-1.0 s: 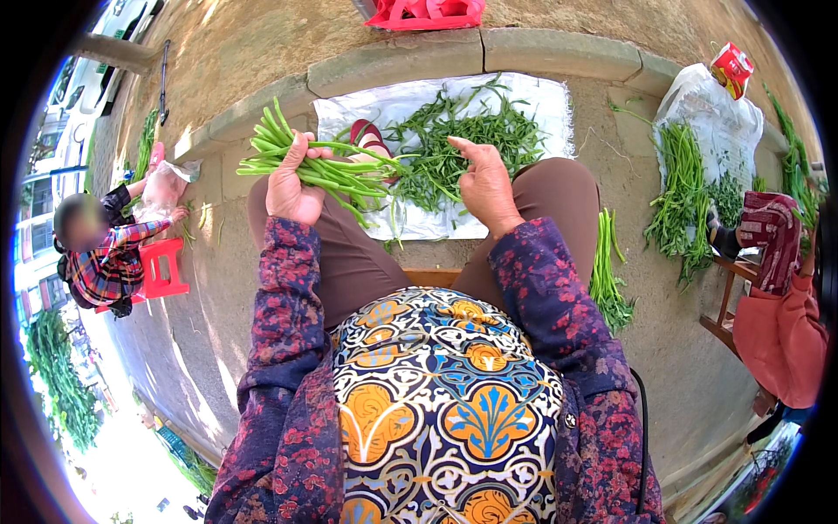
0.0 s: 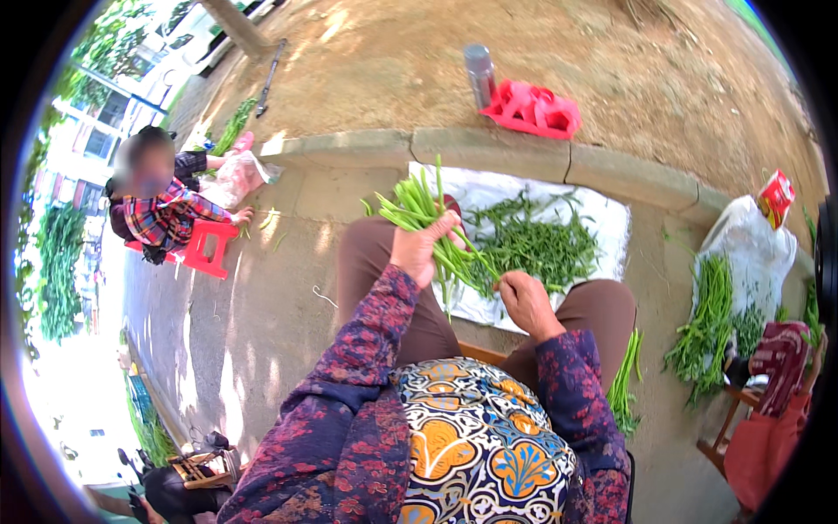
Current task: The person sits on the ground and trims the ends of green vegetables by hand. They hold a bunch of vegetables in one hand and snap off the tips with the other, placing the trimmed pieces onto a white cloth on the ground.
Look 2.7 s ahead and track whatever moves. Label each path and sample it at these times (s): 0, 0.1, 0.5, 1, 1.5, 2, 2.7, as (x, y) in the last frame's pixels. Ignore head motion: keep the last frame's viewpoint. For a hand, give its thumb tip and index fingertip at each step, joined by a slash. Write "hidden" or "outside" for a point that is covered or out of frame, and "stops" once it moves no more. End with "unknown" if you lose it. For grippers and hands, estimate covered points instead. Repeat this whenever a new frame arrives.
bunch of green vegetable stems: (436, 236) (435, 233) (455, 236) (406, 221) (478, 247) (491, 255) (488, 264)
left hand: (452, 217)/(446, 207) (452, 219)/(446, 208) (472, 233)/(464, 216) (426, 205)/(419, 196) (498, 259)/(498, 243) (509, 268)/(506, 250) (511, 277)/(511, 263)
right hand: (504, 283)/(502, 285) (510, 281)/(508, 283) (533, 268)/(527, 272) (549, 261)/(554, 238) (489, 262)/(495, 256) (531, 244)/(527, 243) (508, 262)/(509, 263)

